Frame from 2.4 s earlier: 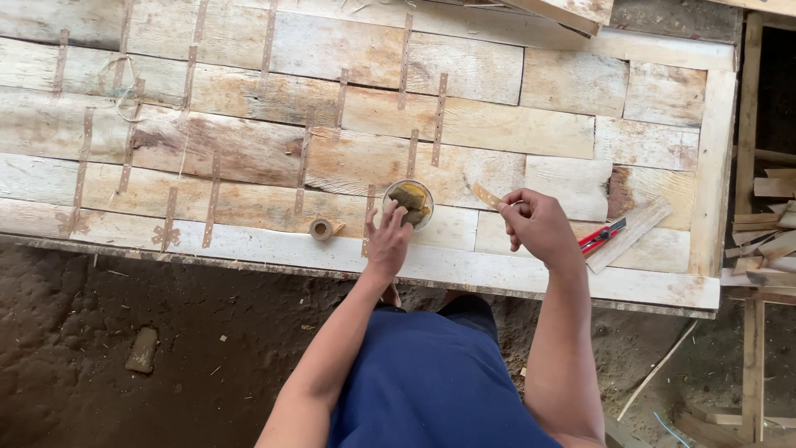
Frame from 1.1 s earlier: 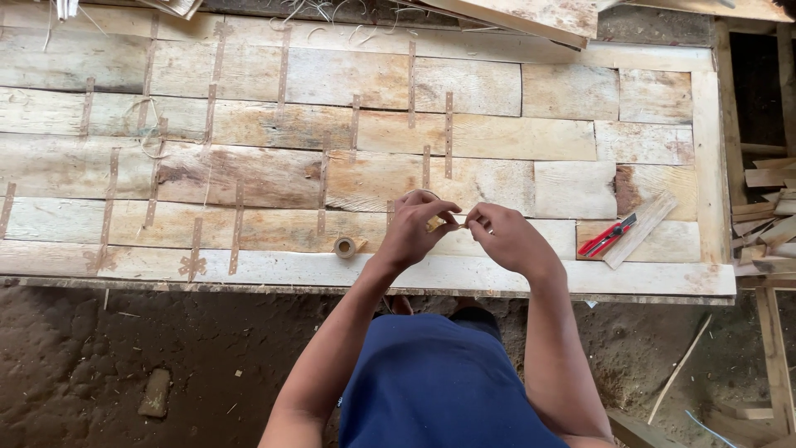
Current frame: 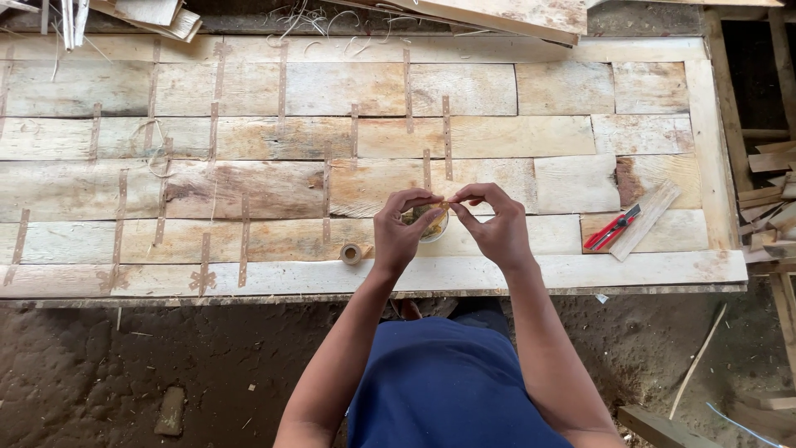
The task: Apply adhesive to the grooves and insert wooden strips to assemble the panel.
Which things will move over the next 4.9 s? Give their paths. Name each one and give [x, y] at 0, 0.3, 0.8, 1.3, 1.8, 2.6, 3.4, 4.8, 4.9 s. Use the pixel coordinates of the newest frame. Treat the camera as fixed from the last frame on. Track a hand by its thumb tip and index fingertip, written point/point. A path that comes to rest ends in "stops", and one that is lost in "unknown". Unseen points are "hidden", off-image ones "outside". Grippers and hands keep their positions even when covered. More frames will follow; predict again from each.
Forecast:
perforated brown tape strip: [443, 205] [457, 206] [489, 210] [517, 211] [527, 215] [504, 241] stops
left hand: [444, 211]/[433, 196] [437, 217]/[424, 192] [464, 224]/[465, 203] [487, 229]/[491, 209] [503, 259]/[502, 243] [503, 283]/[499, 280] [501, 277]/[501, 275] stops
right hand: [451, 205]/[458, 198] [468, 198]/[478, 184] [514, 200]/[525, 184] [551, 199]/[563, 183] [552, 192]/[552, 178] [506, 209]/[505, 199] [498, 209]/[496, 197] stops

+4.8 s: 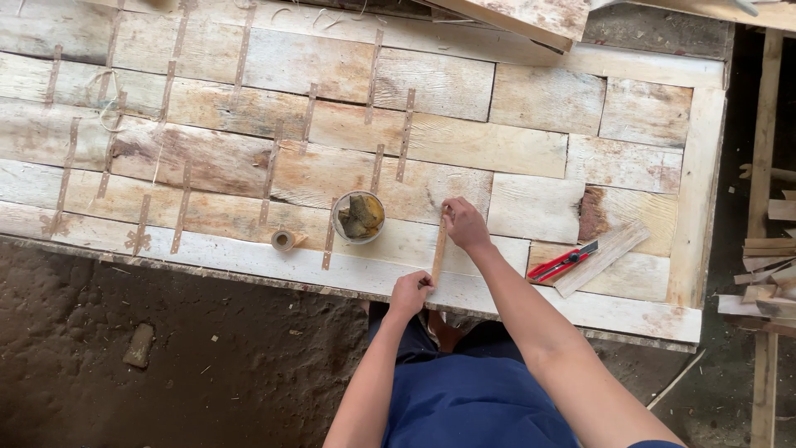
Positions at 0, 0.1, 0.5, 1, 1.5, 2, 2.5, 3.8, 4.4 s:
right hand: [444, 218]/[442, 206] [445, 218]/[443, 207] [445, 212]/[448, 199] [444, 216]/[450, 199] [464, 238]/[441, 216] [464, 244]/[441, 220] [461, 250]/[439, 227] stops

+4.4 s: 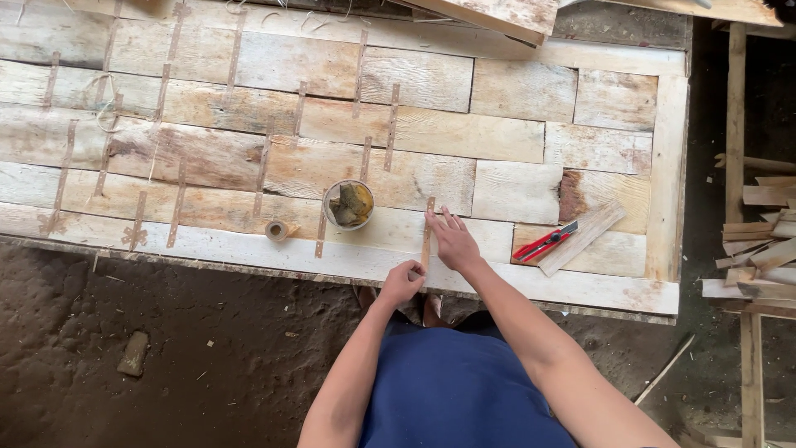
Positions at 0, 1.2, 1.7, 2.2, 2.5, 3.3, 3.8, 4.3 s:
left hand: [424, 279]/[424, 273] [422, 278]/[423, 273] [401, 270]/[410, 264] [410, 289]/[422, 270] [411, 291]/[422, 271] [411, 287]/[423, 261] [413, 283]/[423, 262] [417, 279]/[426, 259]
right hand: [447, 236]/[425, 215] [449, 262]/[425, 244] [443, 284]/[418, 269] [441, 272]/[420, 254] [438, 265]/[420, 252] [440, 266]/[419, 256] [445, 247]/[422, 225] [445, 241]/[429, 220]

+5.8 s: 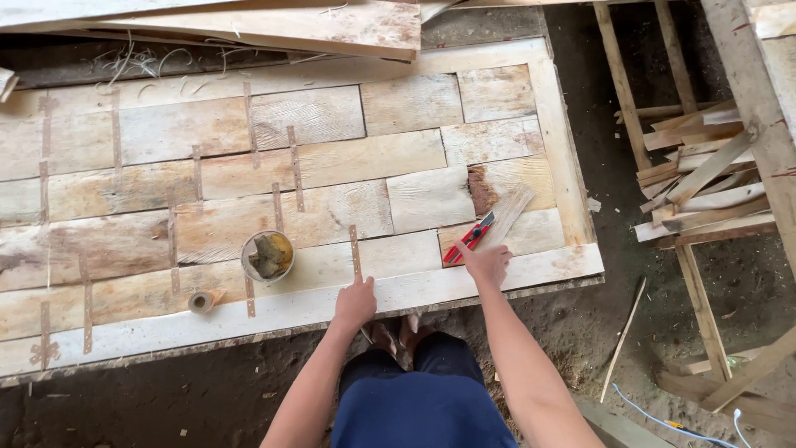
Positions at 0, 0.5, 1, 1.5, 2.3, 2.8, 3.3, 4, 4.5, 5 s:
red utility knife: [469, 239] [480, 232] [526, 204] [537, 184] [537, 184] [537, 184] [537, 184] [537, 184] [534, 176] [539, 185]
small wood veneer strip: [504, 220] [505, 212] [540, 176] [536, 157] [536, 157] [536, 157] [536, 157] [536, 157] [537, 152] [530, 158]
left hand: [367, 296]/[369, 290] [373, 296]/[369, 278] [447, 275]/[446, 260] [461, 275]/[458, 260] [459, 272]/[453, 258] [459, 272]/[453, 257] [460, 273]/[453, 258] [458, 278]/[454, 263] [440, 300]/[441, 292] [415, 325]/[417, 318]
right hand: [450, 242]/[496, 251] [473, 242]/[499, 239] [513, 214]/[520, 214] [556, 196]/[558, 193] [569, 233]/[567, 229] [570, 233]/[569, 229] [571, 235]/[569, 231] [563, 214]/[565, 209] [526, 199]/[548, 184] [527, 202]/[547, 187]

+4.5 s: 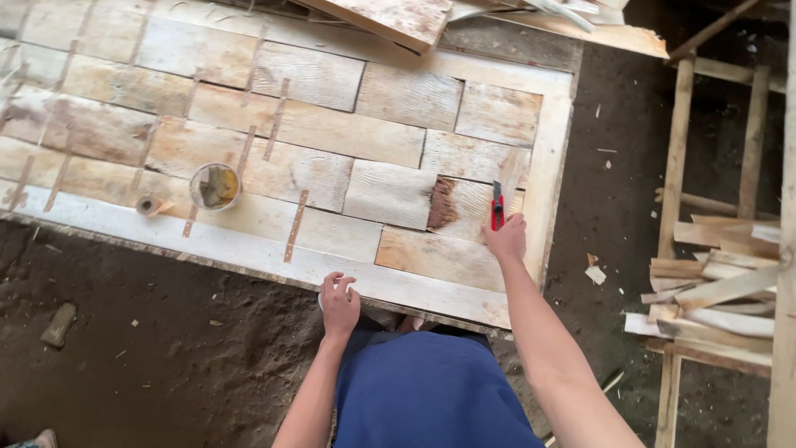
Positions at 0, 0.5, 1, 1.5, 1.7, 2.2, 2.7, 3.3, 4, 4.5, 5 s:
roll of brown tape: [147, 205] [147, 205] [147, 205] [147, 205] [151, 208] [175, 212] [197, 184] [226, 186] [227, 190] hidden hidden
red utility knife: [498, 209] [497, 220] [469, 214] stops
small wood veneer strip: [509, 187] [499, 190] [472, 184] stops
plastic cup with sponge: [215, 187] [215, 187] [215, 187] [215, 187] [215, 187] [220, 189] [233, 192] [185, 176] stops
left hand: [348, 289]/[354, 283] [313, 302]/[319, 297] [264, 248]/[280, 269] [125, 194]/[144, 201] [135, 206]/[132, 190] [148, 209]/[149, 196] [170, 165]/[179, 161] [195, 166]/[207, 167] [194, 173]/[204, 186] [198, 167]/[208, 179] [193, 172]/[194, 185]
right hand: [478, 228]/[508, 222] [478, 232]/[507, 225] [435, 197]/[439, 197] [256, 175]/[251, 174] [209, 187]/[229, 180] [224, 179]/[225, 182] [243, 185]/[246, 186] [184, 152]/[195, 158] [190, 164]/[189, 164] [198, 171]/[205, 160] [208, 162]/[217, 152]

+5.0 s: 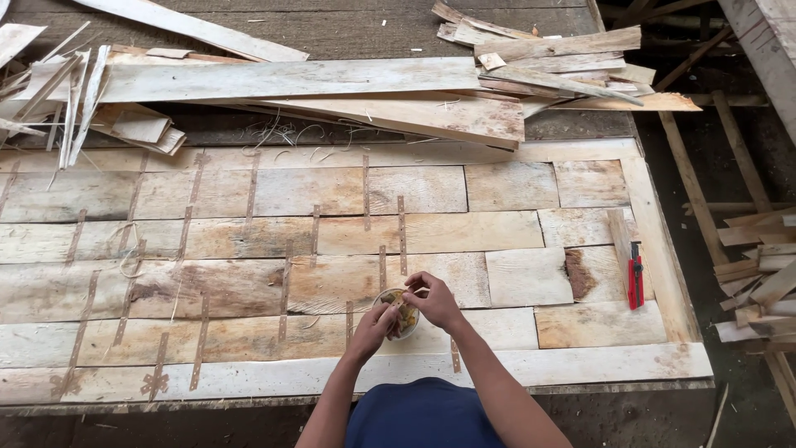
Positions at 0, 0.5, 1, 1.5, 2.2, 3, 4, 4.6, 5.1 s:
perforated brown tape strip: [403, 296] [408, 291] [407, 293] [417, 291] [429, 280] [435, 276] [408, 283] [432, 254] [440, 272]
roll of brown tape: hidden hidden hidden hidden hidden hidden hidden [370, 309] [346, 313]
left hand: [399, 308]/[402, 321] [393, 308]/[399, 315] [387, 310]/[394, 318] [394, 309]/[398, 317] [393, 312]/[398, 319] [394, 310]/[399, 317] [388, 310]/[391, 309] [371, 303]/[369, 300] [362, 315]/[359, 312]
right hand: [405, 294]/[407, 282] [415, 287]/[418, 279] [424, 275]/[428, 272] [399, 300]/[398, 296] [406, 291]/[409, 290] [396, 306]/[398, 300] [388, 308]/[390, 302] [417, 283]/[417, 282] [430, 287]/[433, 282]

